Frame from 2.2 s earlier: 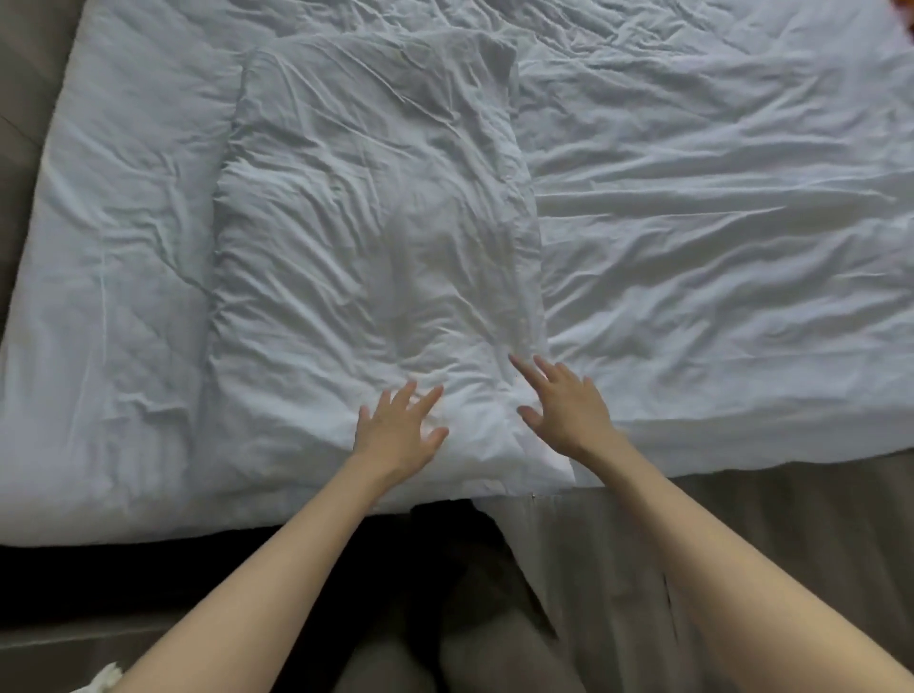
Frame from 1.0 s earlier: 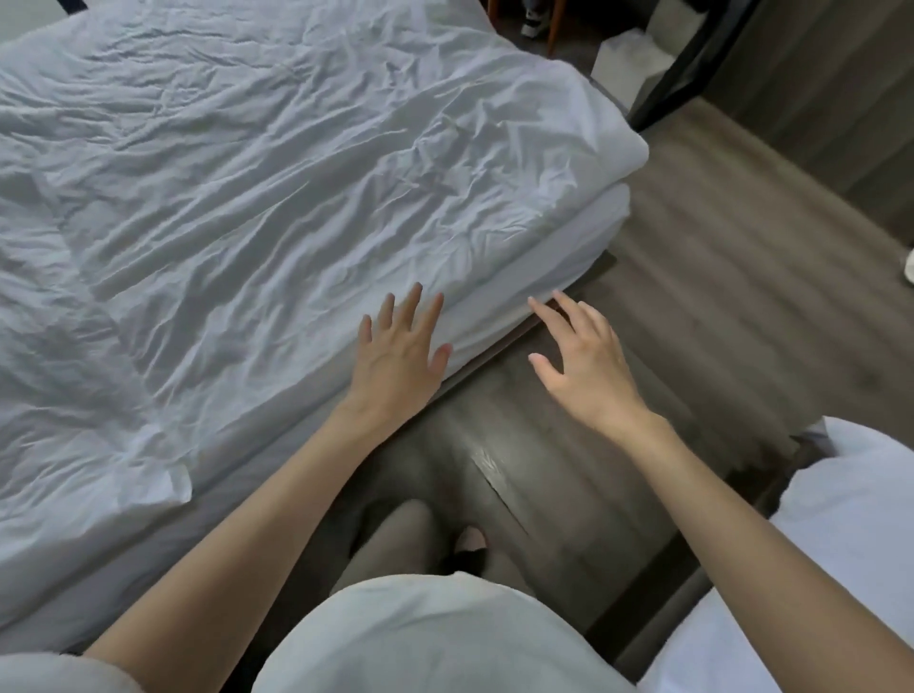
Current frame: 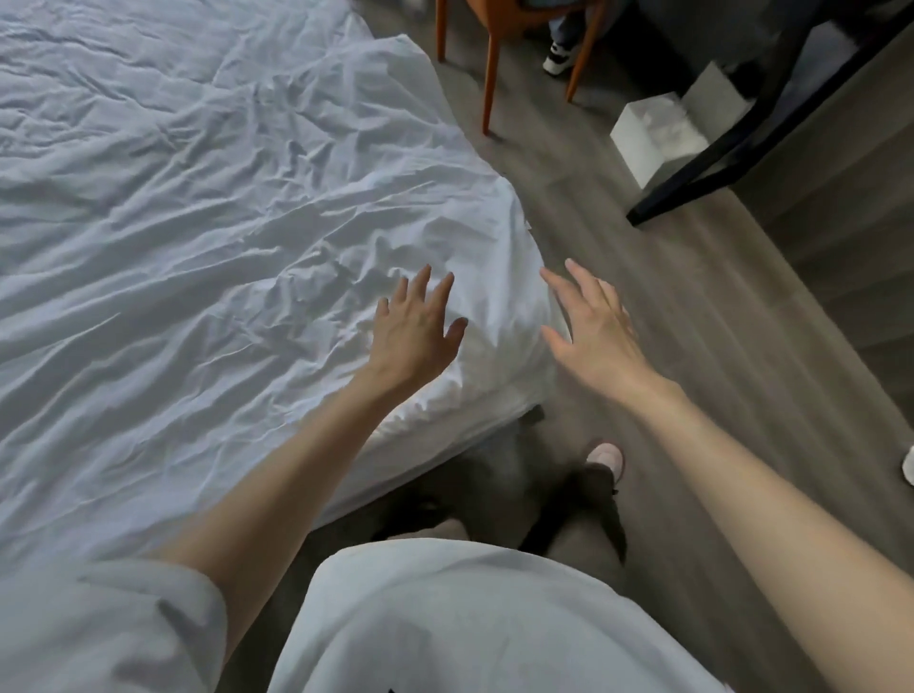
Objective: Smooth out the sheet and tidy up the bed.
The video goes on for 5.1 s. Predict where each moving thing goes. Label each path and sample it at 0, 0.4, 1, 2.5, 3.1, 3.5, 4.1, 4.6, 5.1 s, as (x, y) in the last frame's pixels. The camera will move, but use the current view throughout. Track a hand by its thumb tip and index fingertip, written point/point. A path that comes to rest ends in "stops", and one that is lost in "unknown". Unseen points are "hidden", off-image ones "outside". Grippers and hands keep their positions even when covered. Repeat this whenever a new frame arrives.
white duvet: (186, 300) (186, 300) (186, 300) (377, 184) (310, 127) (277, 131) (236, 193) (257, 337) (232, 356)
left hand: (462, 317)/(445, 271) (545, 226)/(506, 199) (540, 166)/(496, 151) (498, 161)/(448, 156) (413, 148)/(381, 136) (394, 157)/(358, 122) (378, 173)/(378, 174) (436, 295)/(397, 272) (455, 282)/(414, 258)
right hand: (545, 327)/(547, 268) (649, 211)/(628, 161) (614, 117)/(580, 71) (446, 138)/(423, 128) (428, 92)/(366, 51) (414, 112)/(389, 78) (338, 163)/(308, 143) (343, 173)/(346, 184) (388, 209)/(402, 148)

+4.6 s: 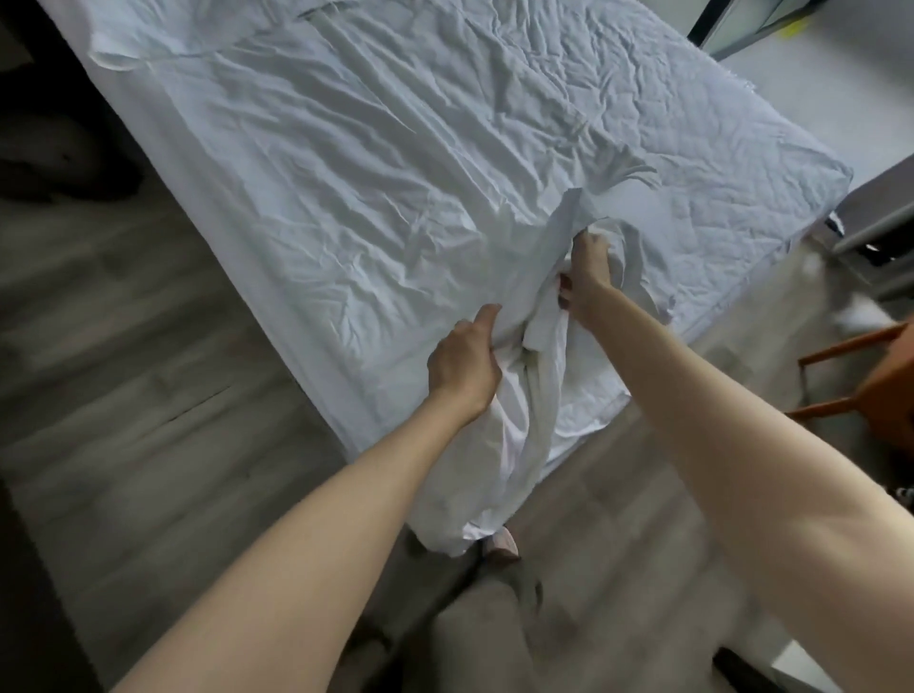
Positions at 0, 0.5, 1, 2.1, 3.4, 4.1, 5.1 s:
white duvet: (386, 186) (364, 170) (418, 141) outside (301, 24) (307, 54) outside
left hand: (479, 342)/(491, 297) (496, 355)/(510, 308) (498, 313)/(521, 290) outside outside (301, 13)/(305, 12) outside
right hand: (574, 221)/(573, 239) (549, 264)/(631, 275) (562, 314)/(641, 298) outside (339, 62)/(365, 57) (309, 30)/(323, 22) outside

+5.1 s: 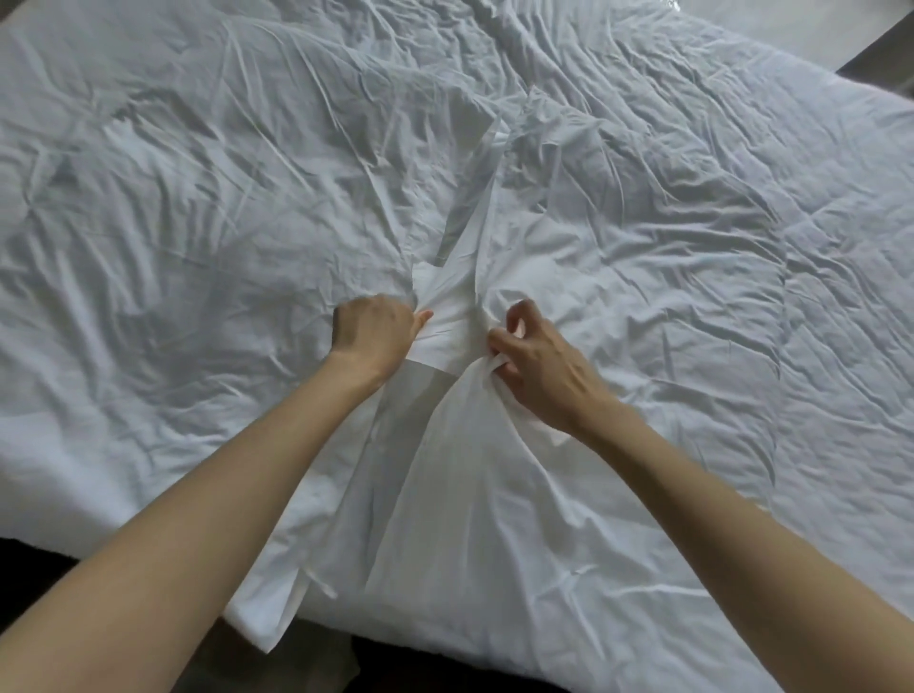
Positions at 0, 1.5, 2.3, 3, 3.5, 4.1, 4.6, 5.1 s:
white duvet: (421, 329) (396, 338) (407, 348) (418, 340) (422, 367) (441, 343) (436, 344) (442, 321)
left hand: (432, 302)/(389, 333) (363, 487)/(355, 485) (448, 556)/(382, 512) (440, 529)/(409, 489) (512, 299)/(462, 275) (590, 129)/(567, 133) (538, 155)/(490, 175) (520, 162)/(508, 172)
right hand: (501, 359)/(497, 348) (589, 562)/(582, 505) outside/(695, 683) (725, 629)/(701, 588) (694, 396)/(713, 358) (680, 319)/(704, 285) (678, 282)/(698, 252) (688, 233)/(681, 236)

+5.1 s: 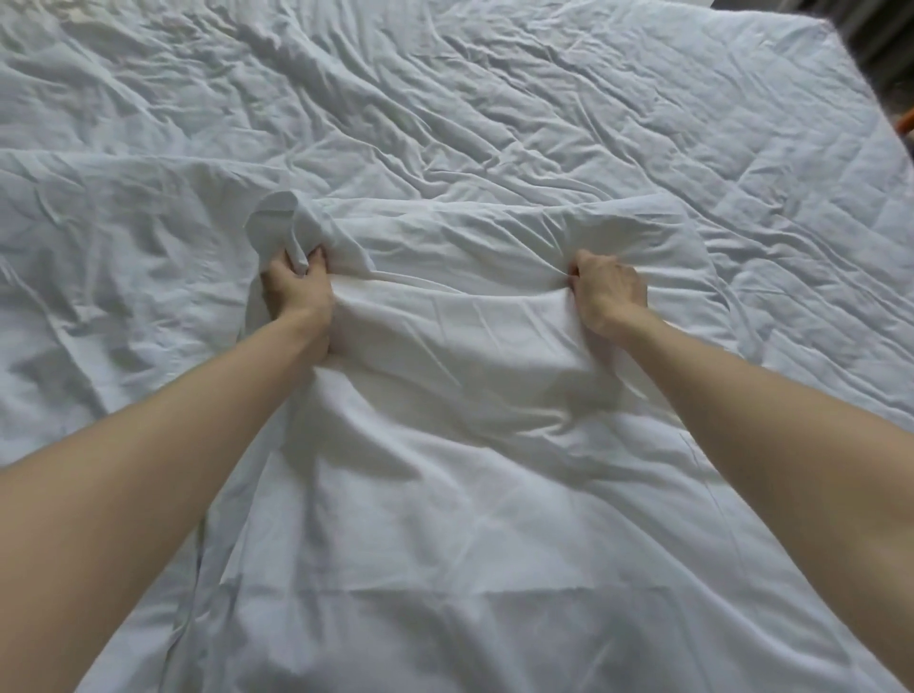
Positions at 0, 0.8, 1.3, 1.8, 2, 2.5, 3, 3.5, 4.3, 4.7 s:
white duvet: (328, 443) (336, 464) stops
left hand: (314, 246)/(310, 260) (414, 242)/(402, 176) (482, 246)/(455, 203) (516, 331)/(511, 284) (408, 349)/(380, 308) (520, 611)/(504, 538) outside/(526, 672) outside outside unknown
right hand: (589, 269)/(583, 272) (522, 283)/(509, 224) (558, 256)/(593, 214) (543, 352)/(546, 312) (632, 368)/(650, 329) (623, 572)/(619, 515) outside outside outside unknown

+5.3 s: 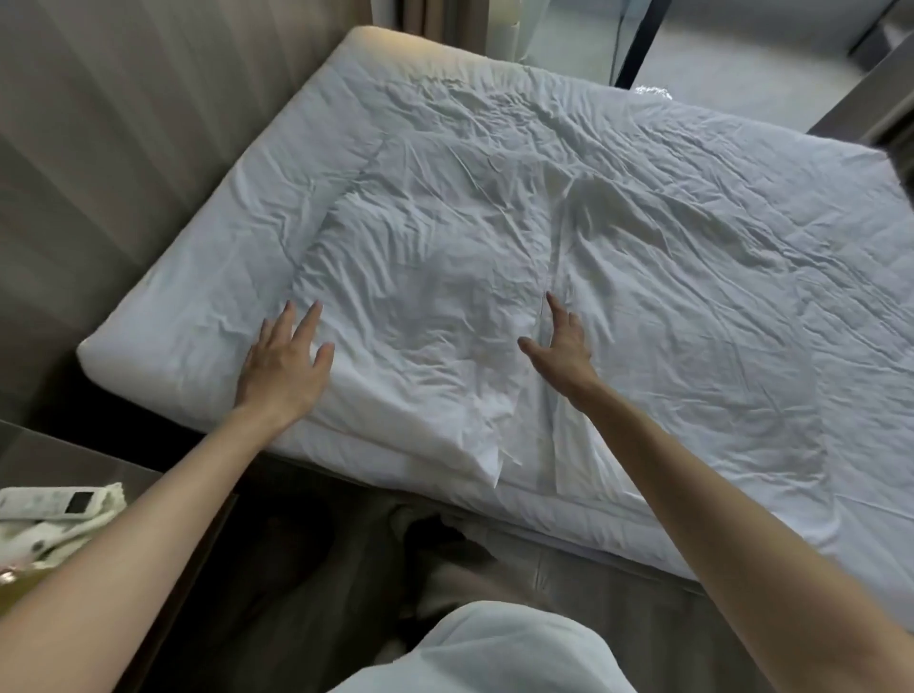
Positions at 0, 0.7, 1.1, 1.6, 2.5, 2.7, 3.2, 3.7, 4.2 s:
white duvet: (554, 329) (554, 329) (554, 329) (529, 297) (496, 273) (494, 273) (473, 249) (488, 269) (536, 284)
left hand: (330, 340)/(313, 299) (416, 237)/(422, 211) (438, 244)/(444, 223) (428, 233)/(434, 207) (373, 227)/(336, 204) (369, 229)/(327, 211) (377, 195)/(348, 184) (437, 217)/(415, 211) (452, 269)/(436, 259)
right hand: (520, 337)/(552, 290) (517, 255)/(551, 256) (501, 246)/(542, 269) (471, 241)/(479, 244) (430, 260)/(454, 238) (433, 265)/(453, 242) (415, 196)/(396, 154) (451, 209)/(425, 199) (508, 217)/(482, 211)

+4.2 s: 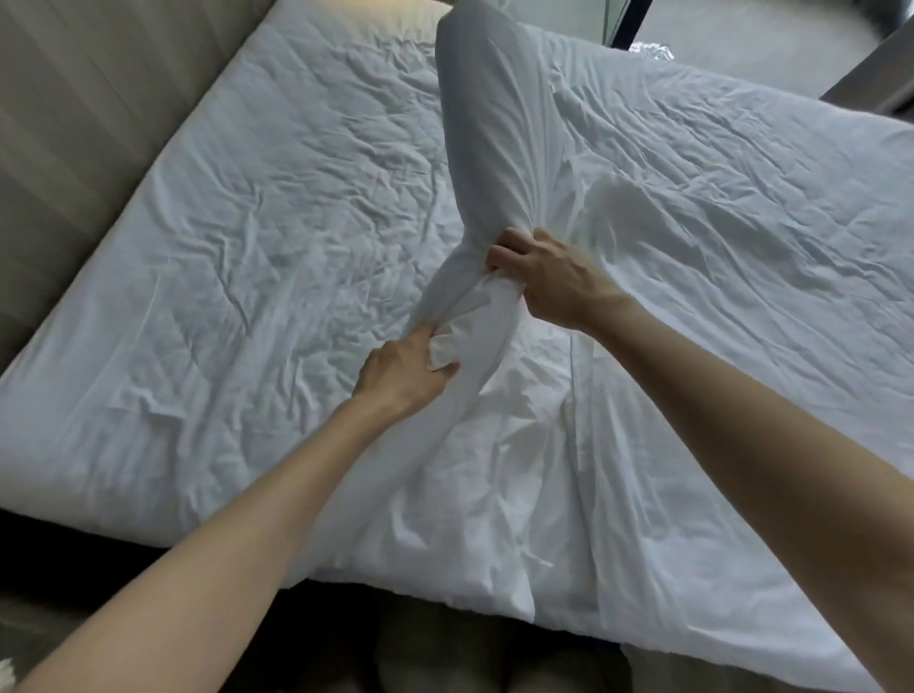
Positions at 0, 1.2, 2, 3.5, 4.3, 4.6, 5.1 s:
white duvet: (571, 364) (674, 387) (658, 378) (673, 370) (649, 381) stops
left hand: (457, 357)/(432, 333) outside (865, 323)/(868, 288) (826, 617)/(807, 560) (761, 426)/(744, 379) (800, 333)/(786, 304) (788, 335)/(768, 305)
right hand: (533, 276)/(495, 266) outside (909, 348)/(913, 325) outside (789, 423)/(761, 394) (856, 328)/(852, 302) (810, 262)/(811, 237)

